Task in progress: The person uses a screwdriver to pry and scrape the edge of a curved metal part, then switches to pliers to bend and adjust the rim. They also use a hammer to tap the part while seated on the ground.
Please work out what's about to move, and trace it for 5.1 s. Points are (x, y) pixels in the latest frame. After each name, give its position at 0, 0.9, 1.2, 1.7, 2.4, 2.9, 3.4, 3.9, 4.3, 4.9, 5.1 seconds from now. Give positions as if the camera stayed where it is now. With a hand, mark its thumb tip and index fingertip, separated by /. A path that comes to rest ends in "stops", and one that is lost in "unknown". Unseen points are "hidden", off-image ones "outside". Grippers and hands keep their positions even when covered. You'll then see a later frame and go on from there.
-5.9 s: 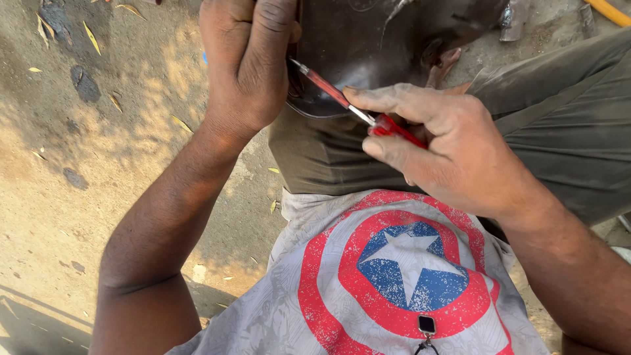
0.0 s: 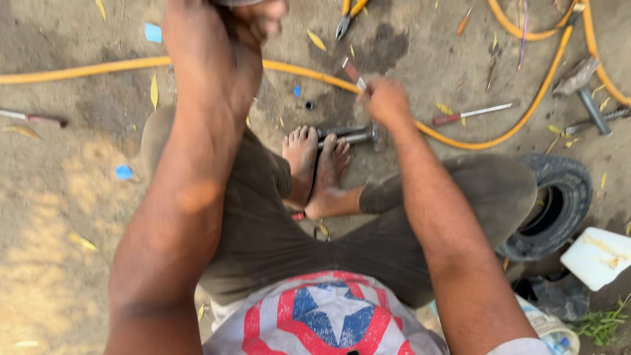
cracked brown bicycle saddle shell: (240, 3) outside outside outside outside outside (355, 7) (351, 25) outside outside outside
screwdriver with bright red handle and sleeve: (360, 81) (350, 97) (347, 103) stops
yellow-handled pliers: (349, 14) (318, 1) outside (433, 65) (621, 140) hidden hidden hidden hidden hidden hidden
left hand: outside outside outside outside (390, 74)/(392, 81) (327, 39)/(335, 25) (326, 46)/(333, 12) (309, 43)/outside (308, 38)/(298, 16) (308, 41)/(311, 26) (332, 37)/(333, 24)
right hand: (363, 90)/(369, 84) (331, 32)/(334, 54) outside (427, 1)/outside (435, 53)/(463, 23) (411, 102)/(412, 94) (385, 140)/(367, 119) (398, 125)/(379, 133) (347, 116)/(324, 123) (384, 126)/(354, 115) (374, 131)/(344, 121)

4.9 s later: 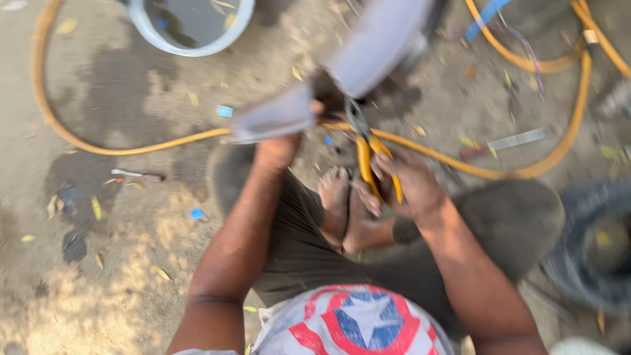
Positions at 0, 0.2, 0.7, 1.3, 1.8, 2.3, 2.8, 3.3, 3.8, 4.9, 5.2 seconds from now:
cracked brown bicycle saddle shell: (345, 69) (374, 42) (422, 83) (436, 102) (434, 99) (424, 87) (324, 60) (334, 59) (353, 65) (334, 63) (324, 69)
yellow-handled pliers: (368, 146) (358, 148) (472, 108) (538, 91) (517, 106) (501, 86) (456, 113) (374, 135) (386, 136) (377, 127) (381, 132)
left hand: (319, 107)/(322, 98) (335, 101)/(338, 94) (390, 136)/(394, 126) (376, 156)/(385, 151) (383, 131)/(409, 153) (411, 149)/(431, 152) (339, 110)/(351, 97) (323, 109)/(328, 93) (328, 107)/(343, 90) (325, 105)/(330, 86) (324, 106)/(332, 89)
right hand: (382, 157)/(359, 153) (370, 160)/(349, 157) (426, 120)/(441, 103) (481, 120)/(501, 131) (475, 89)/(498, 82) (478, 84)/(512, 70) (430, 144)/(425, 142) (388, 175)/(360, 149) (422, 168)/(379, 151) (400, 156)/(369, 140) (397, 146)/(390, 166)

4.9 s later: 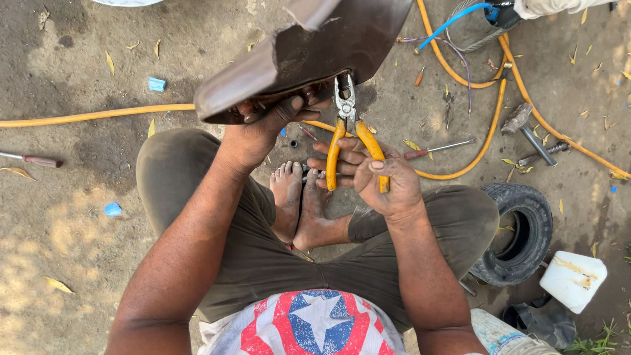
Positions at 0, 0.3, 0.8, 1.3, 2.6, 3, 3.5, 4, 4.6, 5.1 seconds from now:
cracked brown bicycle saddle shell: (311, 54) (299, 59) (283, 58) (331, 51) (327, 122) (331, 131) (330, 130) (319, 137) (311, 149) (308, 146)
yellow-handled pliers: (351, 130) (352, 134) (332, 143) (329, 148) (334, 143) (346, 142) (349, 137) (330, 147) (326, 154) (325, 151)
left hand: (297, 101)/(302, 79) (297, 101)/(305, 83) (293, 99)/(300, 82) (298, 102)/(301, 79) (314, 109)/(301, 110) (320, 121)/(326, 84) (317, 118)/(321, 84) (325, 132)/(319, 90) (323, 138)/(321, 96) (322, 127)/(312, 101)
right hand: (374, 163)/(341, 142) (367, 151)/(358, 170) (352, 184)/(315, 158) (346, 198)/(314, 173) (351, 195)/(321, 170) (365, 188)/(332, 160) (370, 168)/(349, 167) (347, 167)/(342, 177) (344, 188)/(317, 169) (349, 175)/(318, 171)

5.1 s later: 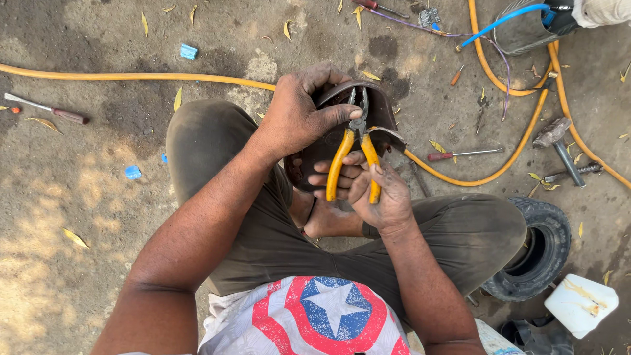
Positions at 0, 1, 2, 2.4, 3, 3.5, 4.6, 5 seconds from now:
cracked brown bicycle saddle shell: (340, 133) (355, 128) (347, 135) (350, 132) (376, 120) (379, 127) (384, 128) (401, 121)
yellow-handled pliers: (356, 141) (373, 141) (368, 153) (366, 154) (377, 146) (364, 156) (369, 151) (393, 142)
left hand: (358, 116)/(351, 87) (357, 124)/(342, 107) (356, 136)/(356, 105) (354, 139)/(361, 102) (348, 102)/(361, 85) (332, 118)/(362, 95) (340, 122)/(361, 100) (355, 116)/(365, 94)
right hand: (377, 168)/(345, 160) (380, 180)/(361, 169) (377, 180)/(356, 173) (380, 180)/(369, 191) (379, 188)/(360, 172) (379, 198)/(348, 176) (388, 174)/(380, 195) (392, 179)/(377, 183)

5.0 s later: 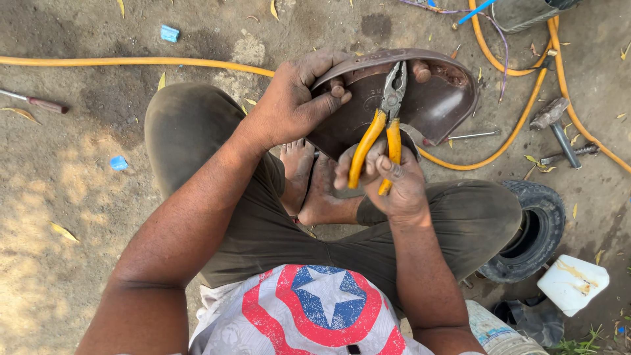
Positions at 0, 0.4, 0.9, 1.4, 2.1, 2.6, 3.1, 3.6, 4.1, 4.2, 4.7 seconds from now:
cracked brown bicycle saddle shell: (392, 101) (388, 111) (379, 113) (385, 117) (375, 123) (387, 132) (394, 110) (400, 109) (401, 114) (400, 120) (401, 111)
yellow-handled pliers: (385, 123) (358, 138) (359, 136) (355, 140) (349, 145) (358, 149) (373, 131) (348, 144) (362, 139) (358, 137) (346, 143)
left hand: (344, 96)/(354, 73) (337, 100)/(358, 77) (329, 105)/(356, 73) (329, 102)/(356, 63) (350, 131)/(355, 81) (358, 132)/(365, 90) (346, 86)/(358, 66) (332, 103)/(361, 78) (348, 116)/(368, 82) (361, 105)/(370, 83) (338, 70)/(355, 71)
right hand: (384, 163)/(368, 167) (373, 189)/(338, 162) (379, 173)/(347, 165) (369, 168)/(362, 180) (361, 171)/(322, 163) (349, 175)/(329, 181) (364, 167)/(353, 169) (370, 191)/(333, 172) (377, 163)/(365, 185) (371, 163)/(366, 186) (363, 194)/(324, 168)

